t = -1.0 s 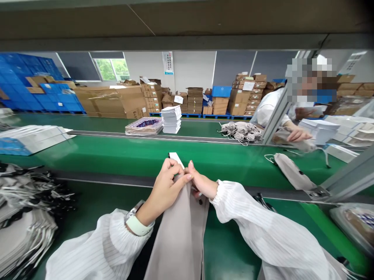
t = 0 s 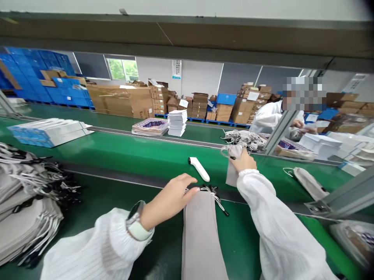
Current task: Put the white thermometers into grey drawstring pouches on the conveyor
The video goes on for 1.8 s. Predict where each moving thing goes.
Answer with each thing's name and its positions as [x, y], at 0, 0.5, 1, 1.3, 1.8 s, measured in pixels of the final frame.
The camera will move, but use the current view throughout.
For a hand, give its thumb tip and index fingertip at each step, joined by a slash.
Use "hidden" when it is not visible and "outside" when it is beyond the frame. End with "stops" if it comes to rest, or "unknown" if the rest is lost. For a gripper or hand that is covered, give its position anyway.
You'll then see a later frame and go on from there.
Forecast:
white thermometer: [199, 168] [205, 166] [217, 158] [210, 167] hidden
grey drawstring pouch: [234, 165] [243, 170] stops
grey drawstring pouch: [202, 236] [202, 236] [206, 239] [205, 232] [181, 210]
left hand: [196, 191]/[198, 190] [190, 197]/[196, 199] [195, 201]/[195, 205] [202, 192]/[195, 197] [191, 181]/[185, 187]
right hand: [229, 158]/[237, 153] [207, 174]/[205, 164] [210, 157]/[224, 139] [205, 157]/[208, 149] [211, 157]/[211, 164]

